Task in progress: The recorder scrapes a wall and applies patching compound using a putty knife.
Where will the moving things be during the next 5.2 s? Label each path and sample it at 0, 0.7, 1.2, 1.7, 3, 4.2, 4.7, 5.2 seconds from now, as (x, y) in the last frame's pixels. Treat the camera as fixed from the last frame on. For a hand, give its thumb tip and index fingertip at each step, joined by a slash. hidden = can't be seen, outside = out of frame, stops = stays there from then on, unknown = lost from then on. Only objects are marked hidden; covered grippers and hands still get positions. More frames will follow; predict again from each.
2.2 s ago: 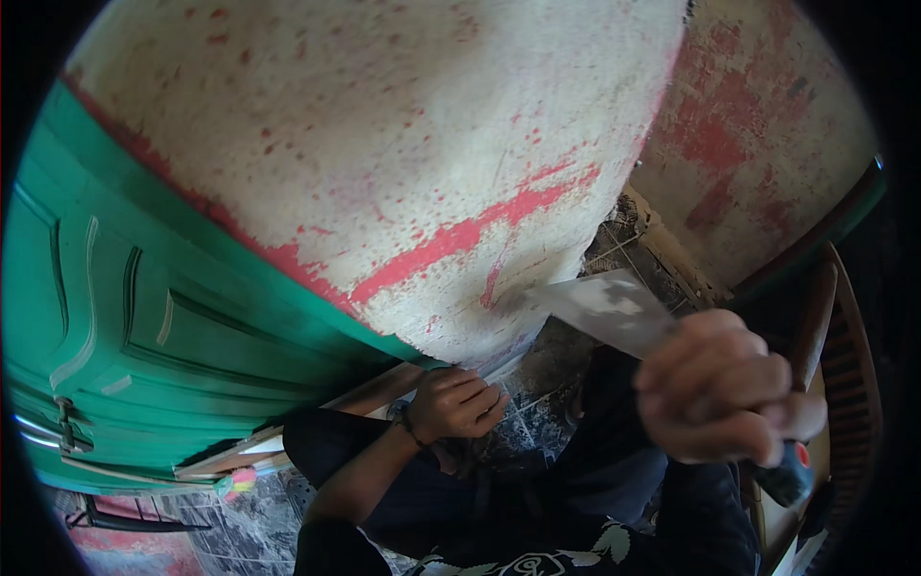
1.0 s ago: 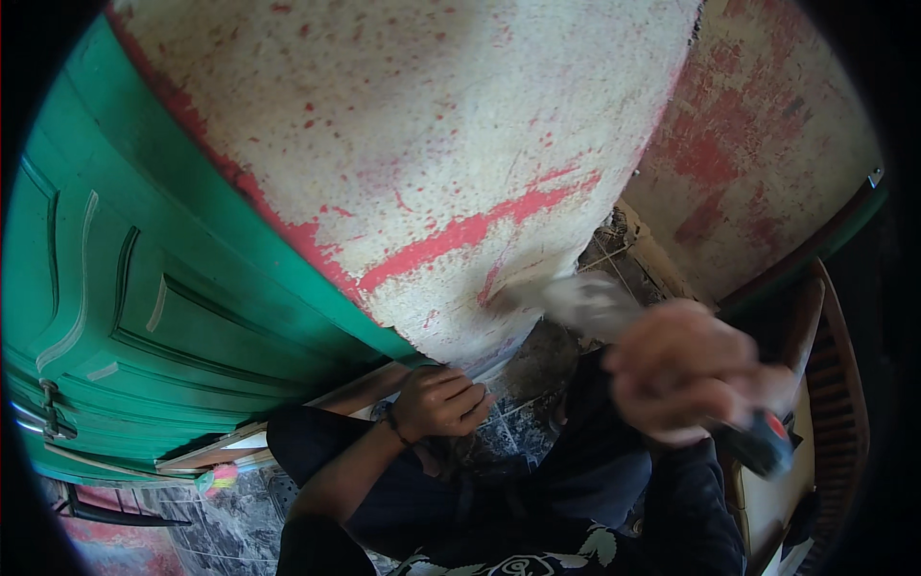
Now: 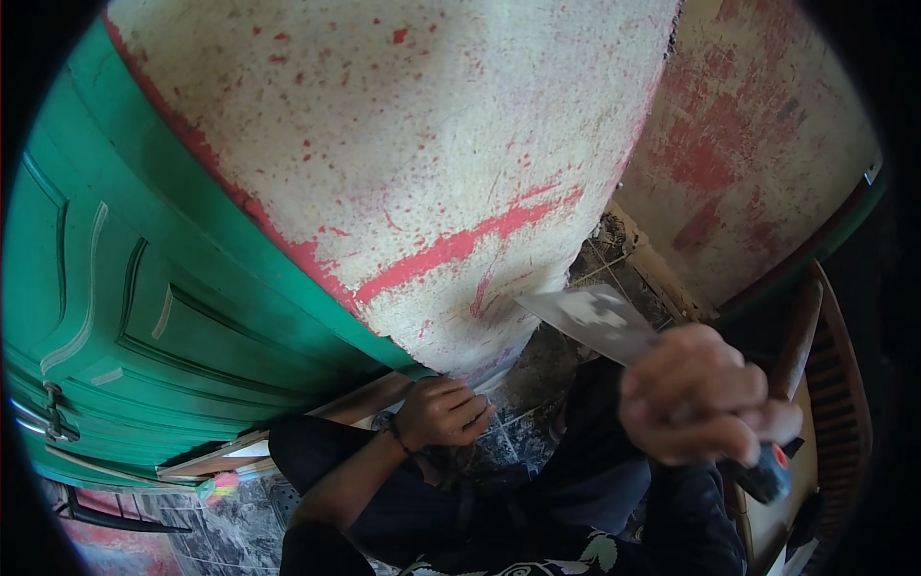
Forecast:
putty knife with black and orange handle: (640, 346) (616, 345) (599, 335) (592, 331) (615, 347) (597, 358) (614, 352) (636, 346)
right hand: (731, 472)/(743, 414) (721, 443)/(729, 379) (701, 430)/(712, 377) (682, 423)/(705, 370) (683, 464)/(703, 406) (643, 470)/(690, 414) (671, 451)/(701, 392) (726, 445)/(742, 393)

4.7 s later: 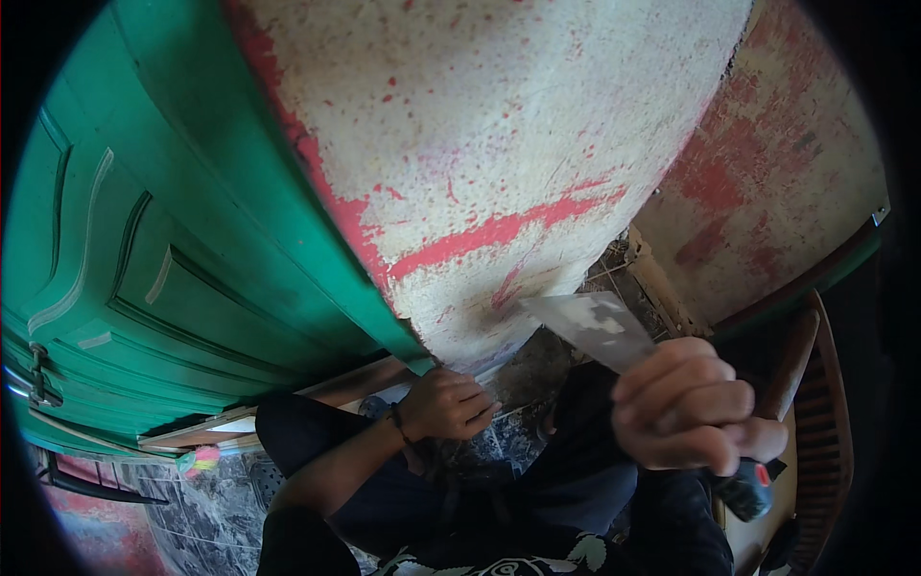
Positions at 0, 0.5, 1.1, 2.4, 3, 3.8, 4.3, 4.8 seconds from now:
putty knife with black and orange handle: (639, 356) (657, 351) (669, 342) (553, 363) (499, 415) (461, 403) (477, 401) (467, 401)
left hand: (492, 405)/(482, 403) (490, 405)/(478, 404) (488, 404)/(479, 402) (514, 438)/(504, 430) (489, 386)/(515, 369) (457, 374)/(470, 371) (465, 360)/(478, 362) (460, 367)/(472, 369)
right hand: (689, 457)/(715, 402) (738, 454)/(752, 407) (707, 393)/(716, 378) (511, 376)/(545, 352) (487, 497)/(515, 473) (462, 427)/(477, 398) (479, 431)/(494, 396) (468, 429)/(484, 397)

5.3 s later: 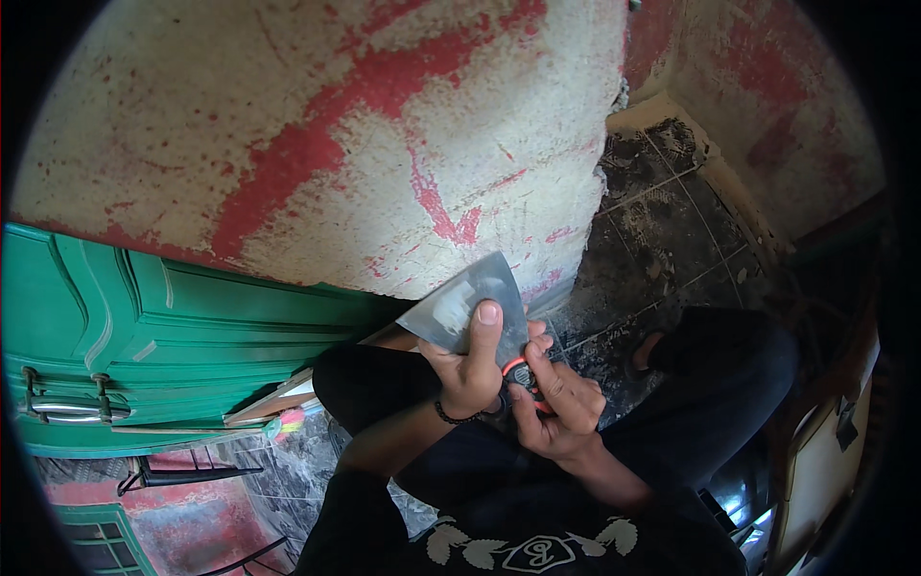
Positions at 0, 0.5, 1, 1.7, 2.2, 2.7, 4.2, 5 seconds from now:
right hand: (519, 382)/(532, 341) (521, 380)/(532, 343) (526, 383)/(538, 338) (525, 388)/(534, 348) (522, 382)/(538, 335) (519, 399)/(527, 354) (522, 417)/(525, 364) (515, 398)/(529, 344)

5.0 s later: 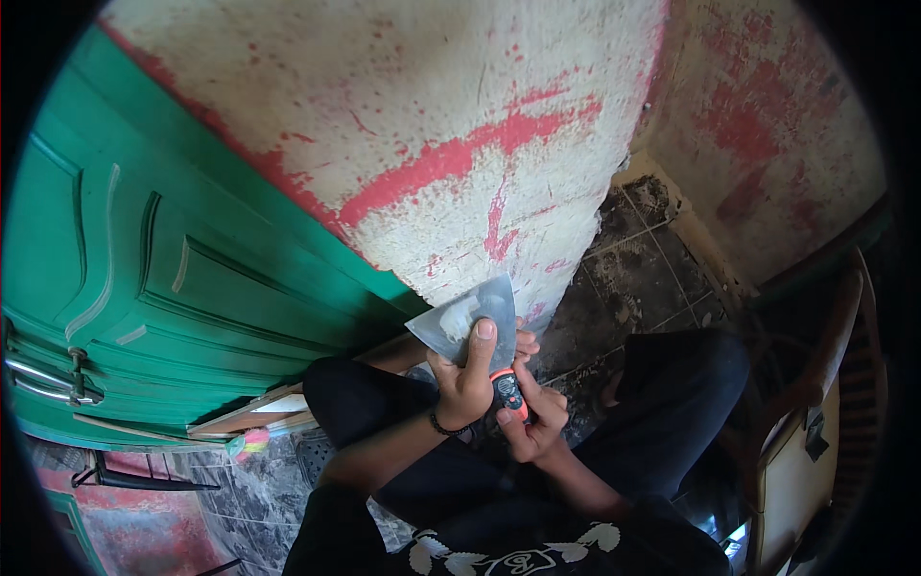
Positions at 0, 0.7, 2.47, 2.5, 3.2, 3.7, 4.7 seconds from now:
left hand: (484, 321)/(509, 323) (486, 320)/(508, 330) (480, 325)/(503, 332) (481, 323)/(504, 331) (478, 325)/(503, 330) (480, 320)/(507, 329) (498, 306)/(518, 315)
right hand: (503, 410)/(518, 361) (509, 428)/(518, 376) (510, 430)/(516, 376) (511, 429)/(517, 376) (510, 418)/(517, 367) (514, 431)/(521, 376) (523, 416)/(529, 359)

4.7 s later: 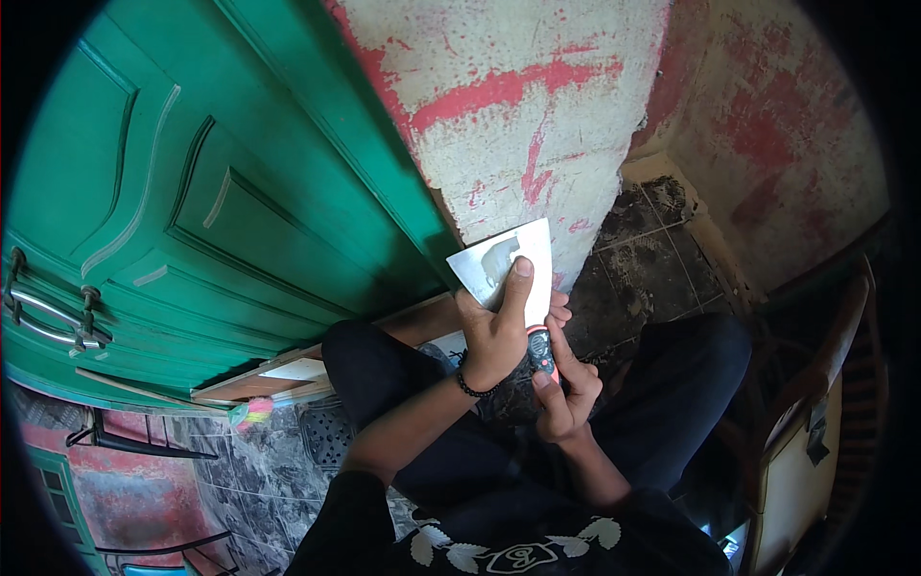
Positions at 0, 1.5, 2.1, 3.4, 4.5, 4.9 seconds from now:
left hand: (524, 259)/(541, 275) (510, 238)/(539, 250) (499, 264)/(523, 273) (506, 268)/(533, 279) (535, 309)/(545, 316) (529, 306)/(540, 307)
right hand: (539, 378)/(549, 321) (553, 369)/(554, 308) (538, 375)/(540, 323) (551, 362)/(550, 315) (545, 315)/(540, 330) (544, 306)/(535, 339)

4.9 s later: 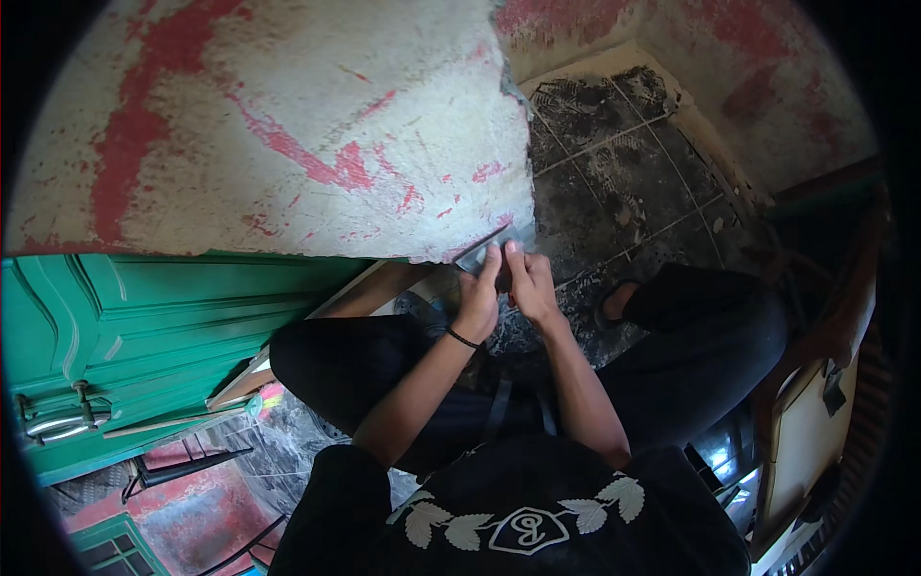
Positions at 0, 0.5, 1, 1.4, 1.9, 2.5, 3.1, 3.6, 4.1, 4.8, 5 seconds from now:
putty knife with black and orange handle: (499, 268) (484, 276) (477, 273) (484, 275) (480, 275) stops
left hand: (489, 249)/(504, 245) (477, 252)/(489, 241) (474, 252)/(486, 242) (475, 254)/(485, 245) stops
right hand: (505, 246)/(505, 282) (487, 247)/(500, 276) (482, 248)/(496, 278) stops

